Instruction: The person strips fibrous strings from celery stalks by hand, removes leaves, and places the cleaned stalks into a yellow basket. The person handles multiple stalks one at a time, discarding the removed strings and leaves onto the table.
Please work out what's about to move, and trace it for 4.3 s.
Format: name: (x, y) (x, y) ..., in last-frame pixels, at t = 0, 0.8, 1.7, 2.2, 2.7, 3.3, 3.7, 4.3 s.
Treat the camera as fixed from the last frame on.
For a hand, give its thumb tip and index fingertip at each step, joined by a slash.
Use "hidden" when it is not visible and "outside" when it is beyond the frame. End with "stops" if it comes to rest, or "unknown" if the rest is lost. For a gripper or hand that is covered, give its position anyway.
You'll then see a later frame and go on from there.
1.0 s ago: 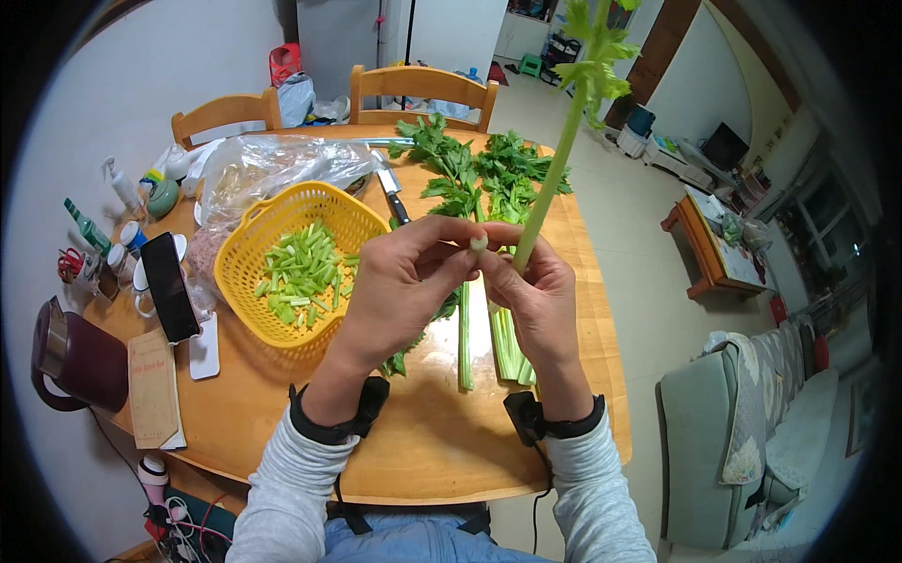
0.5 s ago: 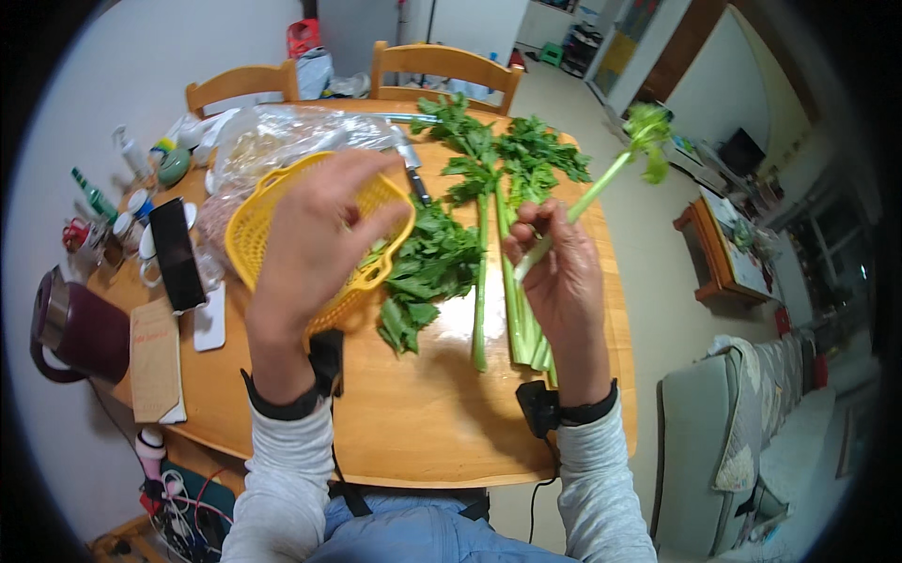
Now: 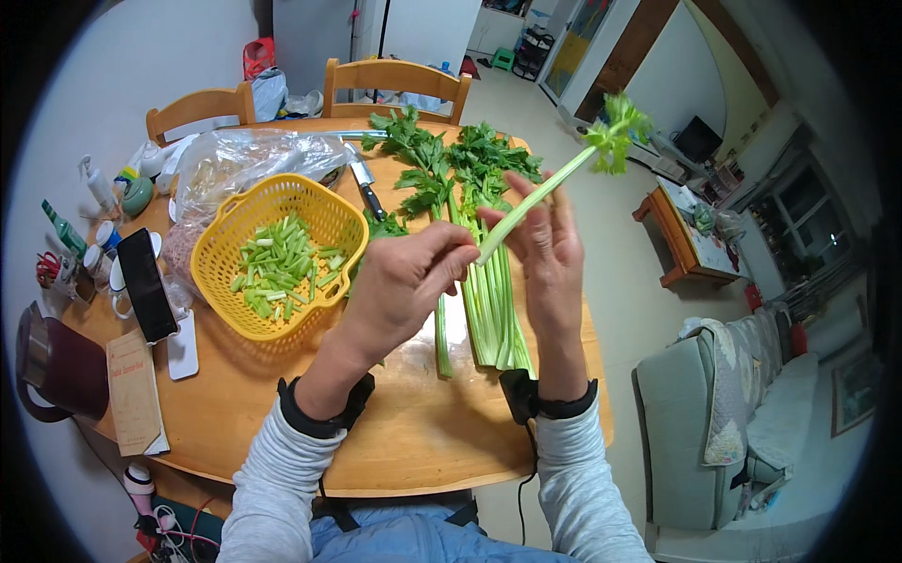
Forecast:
leafy celery stalk: (543, 193) (525, 217) (549, 205) (615, 334) (649, 395) (530, 275) (497, 210) (521, 207)
left hand: (475, 259)/(467, 253) (463, 224)/(462, 242) (486, 307)/(491, 300) (546, 331)/(543, 319) (516, 315)/(521, 301) (479, 245)/(489, 224) (388, 189)/(419, 179) (413, 203)/(439, 213)
right hand: (536, 206)/(535, 174) (495, 248)/(503, 212) (569, 227)/(556, 215) (582, 354)/(588, 344) (638, 400)/(644, 399) (524, 282)/(530, 254) (521, 201)/(479, 201) (523, 208)/(485, 218)

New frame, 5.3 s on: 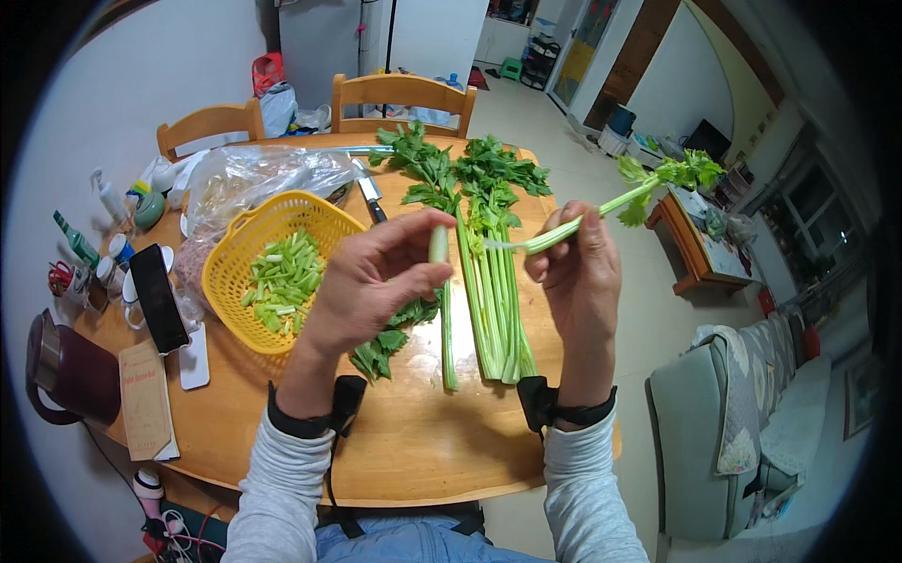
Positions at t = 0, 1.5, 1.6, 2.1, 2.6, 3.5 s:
leafy celery stalk: (599, 211) (592, 503) (600, 492) (629, 509) (518, 487) (497, 479)
thin celery string: hidden (586, 506) (565, 515) (437, 440) (431, 449) (431, 449)
left hand: (444, 275)/(451, 224) (562, 497)/(568, 492) (530, 489)/(536, 487) (412, 430)/(419, 427) (483, 479)/(484, 456) (484, 485)/(498, 466)
right hand: (599, 211)/(565, 219) (625, 484)/(613, 465) (647, 466)/(637, 448) (677, 466)/(662, 445) (547, 464)/(525, 452) (519, 454)/(505, 460)

